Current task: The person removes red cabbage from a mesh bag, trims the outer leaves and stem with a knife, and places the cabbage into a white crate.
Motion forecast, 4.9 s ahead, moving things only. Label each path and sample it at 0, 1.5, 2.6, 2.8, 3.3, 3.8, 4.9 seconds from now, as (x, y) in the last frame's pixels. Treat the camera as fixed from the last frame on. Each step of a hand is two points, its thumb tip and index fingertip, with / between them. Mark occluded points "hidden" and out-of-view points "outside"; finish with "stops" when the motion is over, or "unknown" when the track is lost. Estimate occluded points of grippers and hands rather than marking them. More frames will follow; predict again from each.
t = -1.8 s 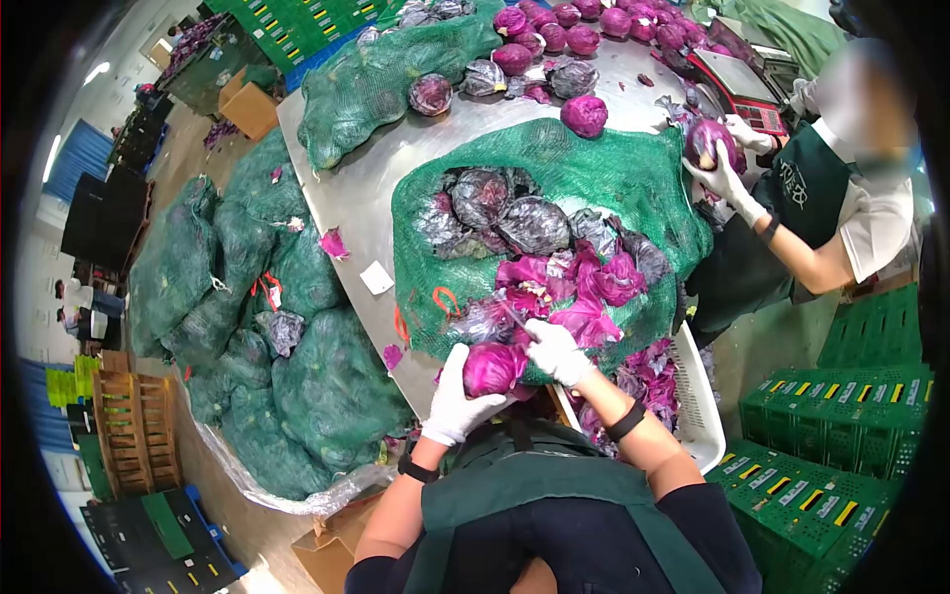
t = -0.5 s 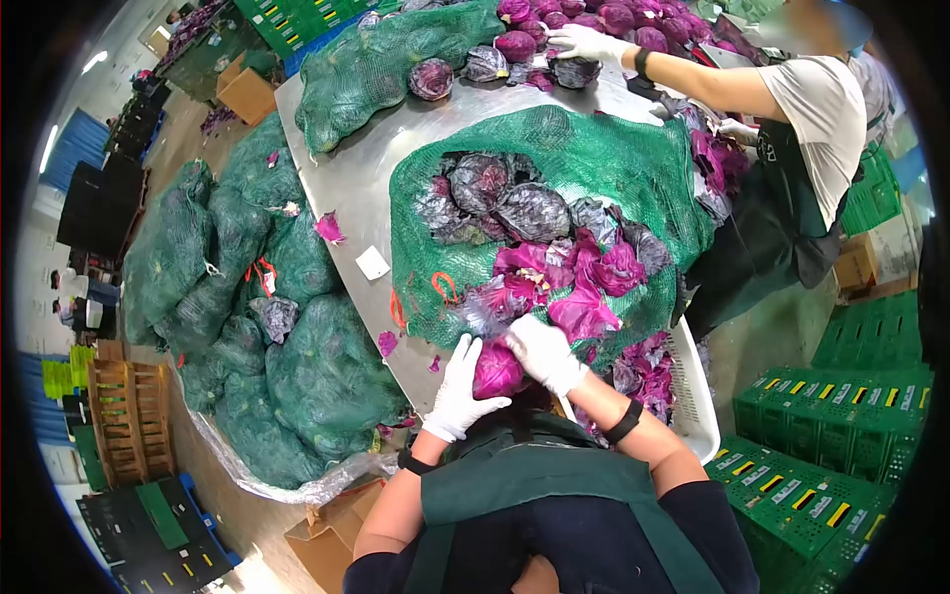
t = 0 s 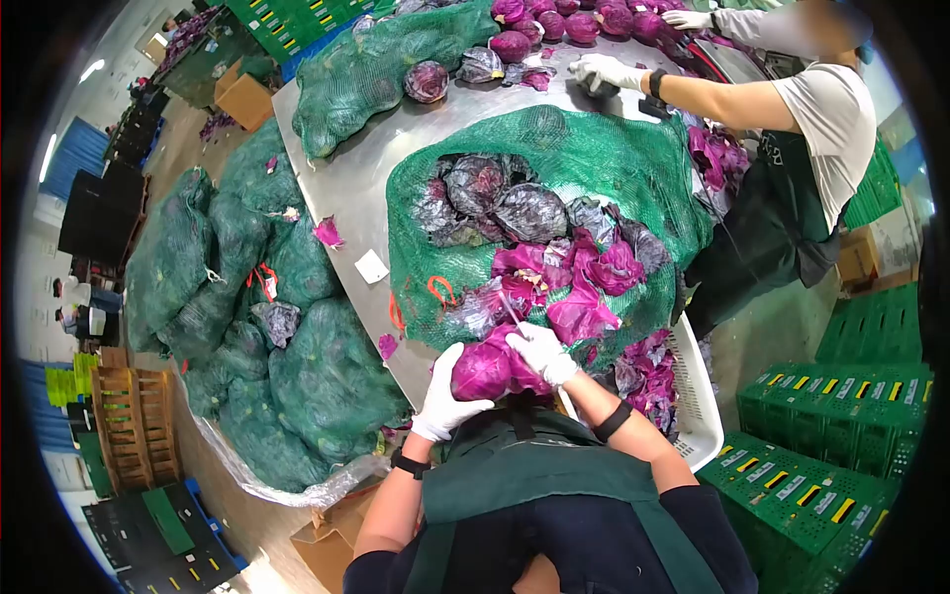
knife with wooden handle: (515, 318) outside (594, 333) (613, 321) (507, 322) (529, 355) (565, 314)
large red cabbage: (530, 214) hidden (550, 209) (565, 236) (474, 350) (494, 353) (494, 356)
left hand: (491, 408)/(460, 347) (437, 382)/(464, 362) (551, 233)/(562, 176) (578, 270)/(561, 197) (485, 371)/(451, 323) (509, 380)/(467, 323) (501, 387)/(470, 325)
right hand: (507, 339)/(513, 338) outside (578, 334)/(567, 325) (609, 311)/(589, 301) (496, 351)/(494, 333) (538, 371)/(532, 359) (563, 348)/(564, 326)

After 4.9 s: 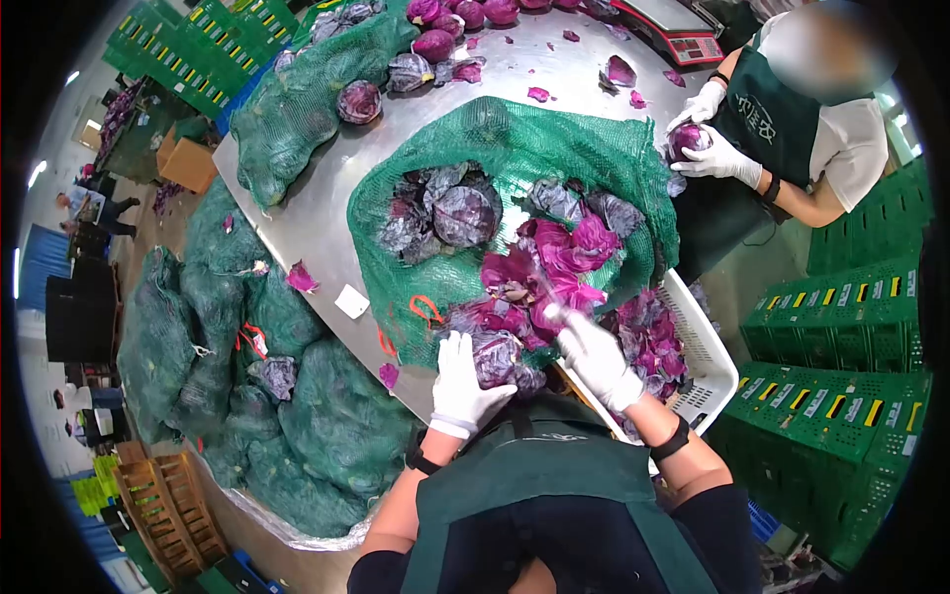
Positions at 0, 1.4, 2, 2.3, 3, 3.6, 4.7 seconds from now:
knife with wooden handle: (554, 301) hidden hidden (514, 339) (533, 323) (549, 309) (475, 346)
large red cabbage: (494, 358) (467, 371) (471, 372) (442, 392) (449, 403) (460, 387) (466, 375)
left hand: (510, 387)/(463, 335) (476, 387)/(446, 347) (469, 375)/(476, 352) (433, 398)/(426, 373) (453, 410)/(437, 369) (444, 376)/(451, 351) (450, 363)/(446, 342)
right hand: (561, 335)/(556, 314) (496, 393)/(496, 349) (512, 346)/(510, 313) (516, 352)/(522, 319) (576, 373)/(597, 343) (544, 315)/(546, 312) (474, 376)/(482, 345)

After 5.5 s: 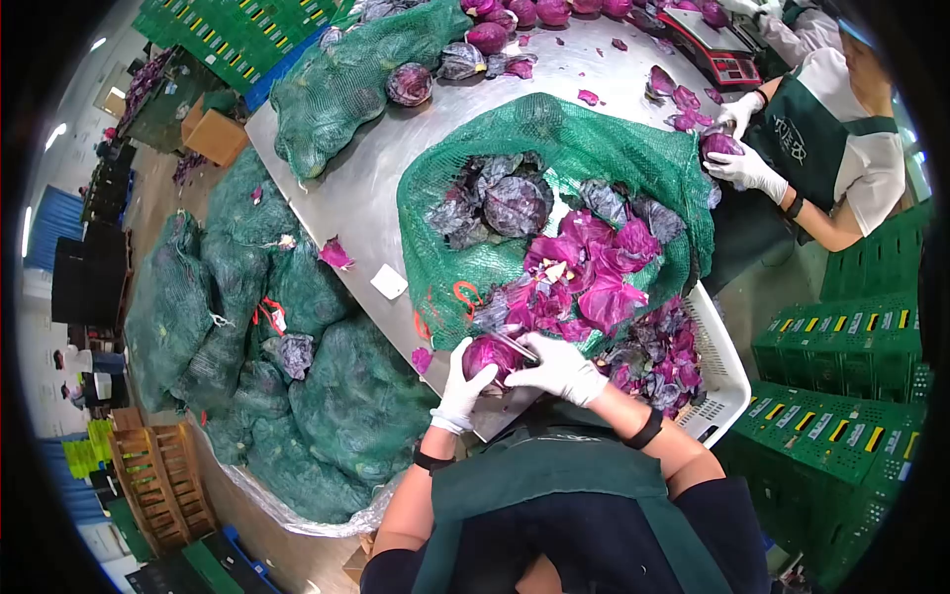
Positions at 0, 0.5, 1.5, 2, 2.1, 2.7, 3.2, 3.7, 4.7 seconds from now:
knife with wooden handle: (518, 349) (521, 351) (532, 331) (518, 344) (524, 325) (496, 347) (529, 321) (513, 349) (536, 285)
large red cabbage: (491, 362) (501, 356) (503, 359) (504, 355) (506, 354) (484, 350) (489, 348) (484, 346) (479, 345)
left hand: (494, 369)/(469, 339) (515, 366)/(477, 336) (500, 374)/(484, 332) (525, 376)/(483, 322) (520, 376)/(480, 322) (465, 337)/(475, 332) (483, 340)/(460, 332) (497, 348)/(449, 323) (433, 343)/(477, 327)
right hand: (511, 375)/(526, 337) (529, 364)/(531, 341) (524, 360)/(532, 326) (527, 355)/(526, 336) (531, 337)/(532, 329) (506, 359)/(507, 316) (522, 346)/(537, 321) (519, 368)/(532, 359) (539, 314)/(539, 285)

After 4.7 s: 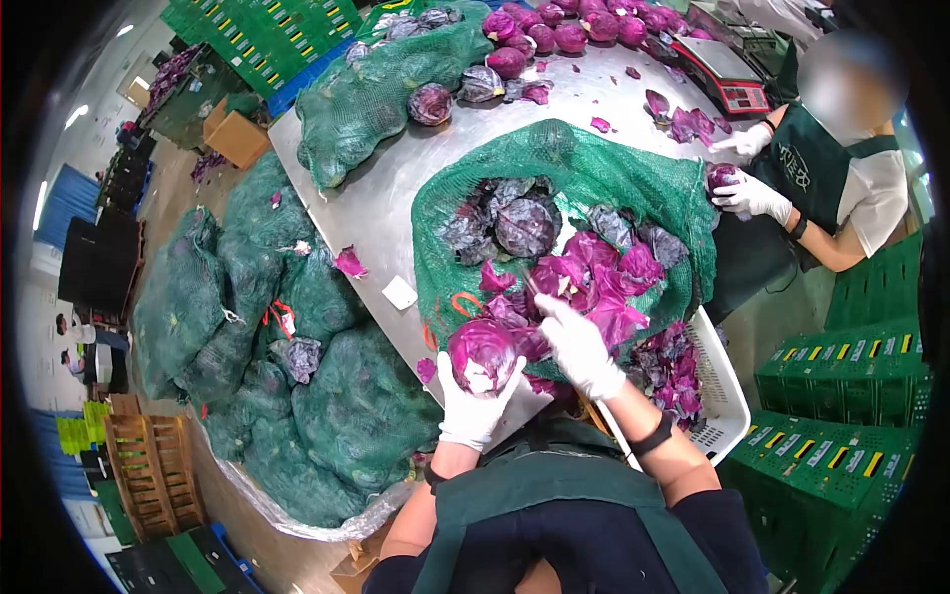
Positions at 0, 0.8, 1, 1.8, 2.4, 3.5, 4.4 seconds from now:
knife with wooden handle: (540, 301) (536, 308) (486, 359) (526, 314) (514, 333) (537, 345) (547, 349)
large red cabbage: (482, 356) (477, 354) (482, 358) (504, 365) (489, 372) (478, 359) (515, 364)
left hand: (440, 351)/(482, 339) (433, 349)/(476, 336) (437, 347)/(482, 335) (456, 353)/(502, 349) (506, 391)/(473, 335) (433, 356)/(474, 333) (531, 401)/(504, 340)
right hand: (541, 329)/(543, 302) (539, 331)/(552, 280) (501, 374)/(502, 319) (544, 327)/(533, 326) (518, 370)/(524, 348) (532, 361)/(524, 323) (540, 378)/(528, 337)

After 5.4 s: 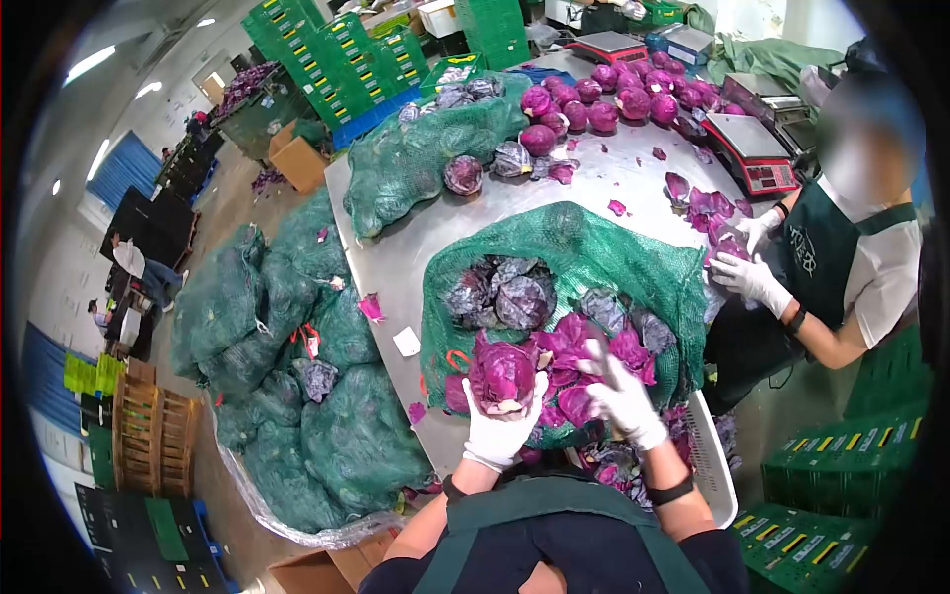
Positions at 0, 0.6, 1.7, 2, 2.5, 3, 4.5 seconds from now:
knife with wooden handle: (609, 380) (552, 370) (509, 379) (506, 388) (602, 359) (560, 378) (595, 387)
large red cabbage: (503, 376) (494, 389) (500, 391) (506, 396) (512, 407) (515, 394) (563, 372)
left hand: (478, 382)/(519, 365) (450, 382)/(497, 372) (477, 376)/(499, 376) (488, 383)/(496, 379) (481, 412)/(495, 377) (478, 386)/(492, 364) (519, 391)/(522, 368)
right hand: (593, 389)/(596, 348) (555, 379)/(544, 362) (522, 395)/(523, 351) (525, 399)/(525, 362) (596, 348)/(591, 332) (534, 396)/(538, 368) (595, 376)/(582, 369)

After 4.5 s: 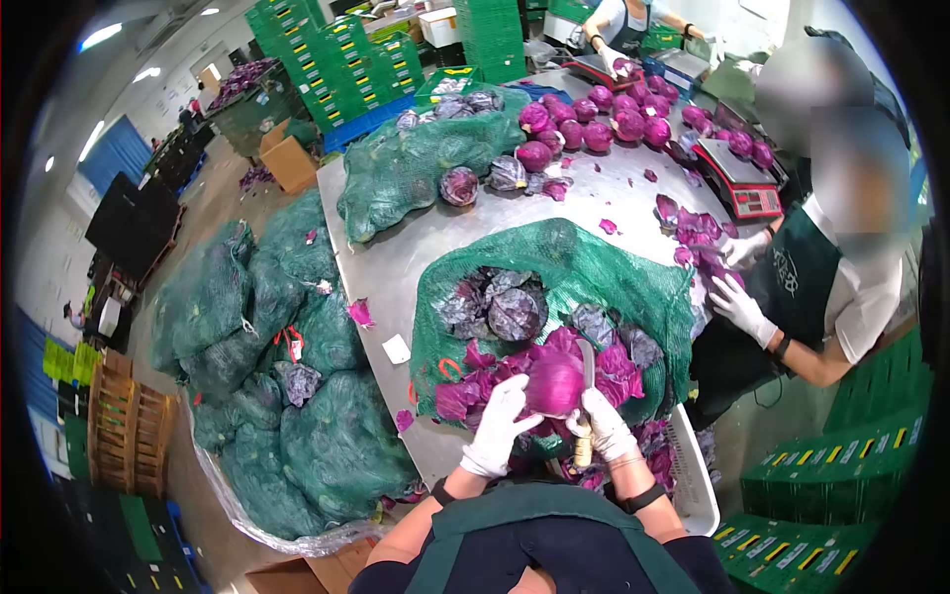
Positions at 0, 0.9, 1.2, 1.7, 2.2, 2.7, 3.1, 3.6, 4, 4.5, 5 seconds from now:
knife with wooden handle: (586, 398) (537, 282) (526, 329) (525, 444) (509, 449) (518, 452) (527, 429) (505, 421) (481, 429) (485, 422) (484, 410)
large red cabbage: (554, 383) (611, 149) stops
red cabbage with grayish leaves: (515, 313) (516, 312) (493, 331) (479, 440) (487, 448) (464, 448) (469, 445) (475, 441) (443, 445) (445, 450) (445, 434)
left hand: (516, 400)/(519, 377) (502, 337)/(487, 321) (486, 332)/(476, 322) (473, 463)/(455, 409) (496, 475)/(474, 422) (469, 474)/(450, 424) (469, 464)/(460, 421) (482, 456)/(476, 415) (439, 462)/(436, 420) (443, 457)/(438, 425) (456, 459)/(445, 420)
right hand: (587, 387)/(573, 380) (521, 304)/(534, 288) (512, 347)/(520, 322) (528, 431)/(534, 409) (518, 472)/(520, 472) (508, 466)/(517, 458) (521, 443)/(546, 420) (503, 440)/(510, 431) (473, 445)/(478, 444) (481, 446)/(491, 423) (478, 432)/(478, 411)

